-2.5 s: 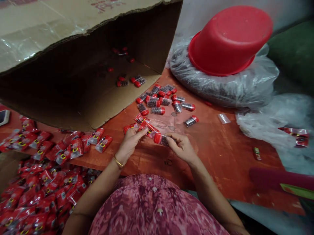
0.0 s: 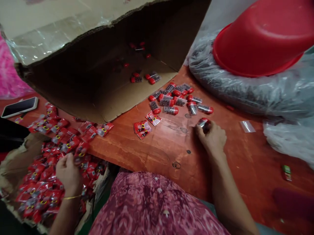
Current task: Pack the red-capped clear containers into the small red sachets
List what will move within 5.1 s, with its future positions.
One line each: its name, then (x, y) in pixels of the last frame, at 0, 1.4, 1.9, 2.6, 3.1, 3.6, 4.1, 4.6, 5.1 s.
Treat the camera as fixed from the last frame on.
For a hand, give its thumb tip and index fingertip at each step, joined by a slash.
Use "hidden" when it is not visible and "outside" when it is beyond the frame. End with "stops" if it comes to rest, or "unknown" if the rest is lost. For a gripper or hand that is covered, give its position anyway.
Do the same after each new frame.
small red sachet: (81, 151) (119, 138) (119, 138) (119, 138) (119, 138) (119, 138) (119, 138) (119, 138) hidden
red-capped clear container: (81, 151) (119, 138) (119, 138) (119, 138) (119, 138) (119, 138) (119, 138) (119, 138) hidden
small red sachet: (153, 118) (157, 127) (162, 126) (163, 130) (165, 131) (162, 132) (162, 131) (162, 129) (119, 129)
red-capped clear container: (204, 125) (200, 122) (200, 122) (178, 143) (175, 146) (174, 148) (171, 143) (167, 135) (122, 130)
left hand: (76, 154)/(77, 157) (157, 130)/(156, 129) (163, 123)/(158, 126) (165, 128)/(161, 130) (167, 131)/(165, 134) (166, 127)/(163, 130) (170, 134)/(164, 133) (169, 133)/(166, 135) (127, 130)/(128, 130)
right hand: (198, 126)/(207, 123) (164, 124)/(163, 134) (180, 123)/(176, 126) (183, 142)/(176, 144) (179, 144)/(173, 145) (179, 146)/(173, 147) (175, 142)/(170, 142) (169, 138)/(170, 138) (157, 117)/(152, 112)

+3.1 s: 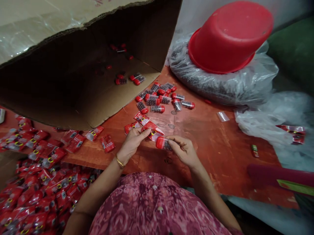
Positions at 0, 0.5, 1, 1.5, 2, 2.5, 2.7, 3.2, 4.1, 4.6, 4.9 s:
small red sachet: (153, 131) (150, 132) (150, 130) (150, 129) (108, 134) (78, 146) stops
red-capped clear container: (164, 144) (163, 145) (160, 141) (156, 134) (111, 134) (82, 145) stops
small red sachet: hidden hidden hidden (140, 118) (140, 118) (140, 118) (139, 118) (140, 116) (134, 122) (134, 126) (135, 125)
red-capped clear container: (142, 108) (142, 108) (142, 108) (142, 108) (141, 107) (161, 116) (162, 115) (166, 114) stops
red-capped clear container: (158, 109) (158, 109) (158, 109) (158, 109) (158, 108) (180, 119) stops
left hand: (154, 130)/(153, 133) (153, 126)/(151, 130) (158, 133)/(153, 132) (157, 131)/(154, 134) (116, 134)/(117, 134) (82, 150)/(81, 161) (98, 145)/(96, 150) (130, 135)/(137, 130) (125, 146)/(130, 138) (135, 129)/(135, 126) (136, 124)/(136, 123)
right hand: (167, 140)/(162, 143) (167, 143)/(162, 145) (163, 139)/(159, 140) (157, 137)/(158, 136) (145, 118)/(140, 113) (158, 121)/(157, 117) (147, 120)/(150, 117) (146, 118)/(148, 116) (142, 120)/(143, 122) (145, 126)/(144, 125) (146, 128)/(144, 128)

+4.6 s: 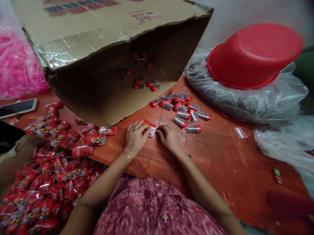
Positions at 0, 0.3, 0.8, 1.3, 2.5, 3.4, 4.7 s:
small red sachet: (150, 129) (149, 128) (153, 127) (161, 127) (154, 128) (163, 134) (150, 130)
red-capped clear container: (180, 122) (180, 122) (180, 122) (180, 122) (177, 131) (169, 144) (154, 135)
left hand: (149, 131)/(149, 128) (149, 127)/(149, 126) (149, 126)/(150, 124) (161, 128)/(159, 130) (155, 128)/(152, 131) (165, 133)/(162, 136) (154, 133)/(154, 137)
right hand: (158, 130)/(157, 130) (159, 132)/(156, 132) (155, 125)/(154, 127) (163, 127)/(161, 135) (173, 133)/(182, 130) (171, 146)/(166, 146) (157, 138)/(160, 139)

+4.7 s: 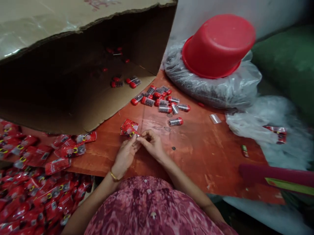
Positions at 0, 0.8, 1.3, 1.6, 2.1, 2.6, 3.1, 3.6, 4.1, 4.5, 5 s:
small red sachet: (132, 131) (98, 147) stops
red-capped clear container: (136, 136) (100, 147) stops
small red sachet: (130, 125) (132, 128) (133, 128) (132, 127) (146, 128) (144, 125) (144, 126) (142, 127) (143, 130) (146, 131) (144, 127)
red-capped clear container: (176, 122) (175, 122) (175, 122) (173, 121) (177, 122) (176, 120) (160, 137) (160, 142) (159, 144) (158, 141) (150, 135)
left hand: (136, 134)/(137, 137) (134, 128)/(131, 127) (131, 125)/(129, 124) (132, 124)/(132, 122) (147, 132)/(146, 134) (144, 126)/(142, 129) (143, 126)/(141, 131) (143, 128)/(141, 132) (144, 129)/(142, 134) (145, 131)/(144, 135) (149, 132)/(148, 131)
right hand: (139, 138)/(143, 138) (171, 127)/(175, 125) (172, 127)/(176, 125) (161, 128)/(163, 123) (153, 125)/(153, 135) (174, 121)/(177, 121) (164, 137)/(164, 135) (161, 143)/(161, 141) (160, 143)/(161, 141) (158, 141)/(159, 140) (156, 137)/(155, 136)

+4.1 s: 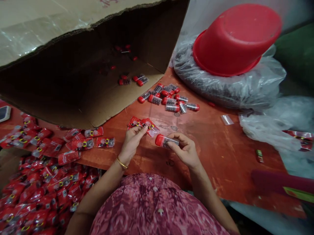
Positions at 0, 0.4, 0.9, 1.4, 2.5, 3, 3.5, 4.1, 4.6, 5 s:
small red sachet: (150, 127) (152, 129) (151, 124) (146, 125) (80, 146) (74, 152) stops
red-capped clear container: (165, 142) (165, 139) (157, 132) (152, 131) (80, 148) (75, 154) stops
small red sachet: hidden hidden (136, 123) (136, 123) (136, 123) (136, 123) (138, 123) (146, 127) (143, 125) (142, 126)
red-capped clear container: (172, 108) (172, 108) (172, 108) (172, 108) (168, 116) (172, 119) (172, 120) (173, 119) (174, 118) (166, 125)
left hand: (150, 127)/(148, 131) (151, 128)/(150, 132) (156, 130)/(154, 129) (154, 128)/(155, 135) (92, 143)/(99, 142) (128, 132)/(127, 130) (135, 121)/(134, 122) (146, 130)/(146, 132) (146, 123)/(142, 126) (146, 126)/(143, 129)
right hand: (167, 142)/(167, 140) (165, 140)/(165, 138) (162, 135)/(162, 134) (156, 133)/(156, 133) (168, 120)/(163, 115) (168, 129)/(167, 125) (169, 129)/(168, 125) (153, 123)/(154, 132) (169, 119)/(173, 122) (169, 126)/(170, 125)

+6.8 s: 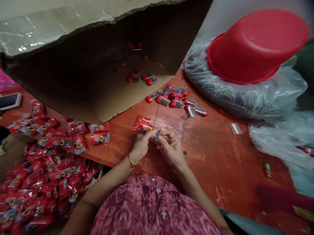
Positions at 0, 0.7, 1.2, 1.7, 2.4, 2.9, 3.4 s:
small red sachet: (147, 129) (148, 129) (147, 131) (145, 130) (91, 140) hidden hidden
red-capped clear container: (155, 136) (152, 134) (153, 138) (152, 136) (92, 141) hidden hidden
left hand: (157, 130)/(158, 129) (157, 133)/(158, 131) (155, 134)/(160, 133) (155, 134)/(157, 135) (104, 135)/(105, 137) (45, 164)/(49, 163) (103, 124)/(92, 113)
right hand: (158, 137)/(159, 135) (156, 138)/(156, 136) (157, 141)/(156, 139) (154, 141)/(154, 140) (155, 138)/(151, 145) (153, 141)/(151, 148) (155, 137)/(154, 147)

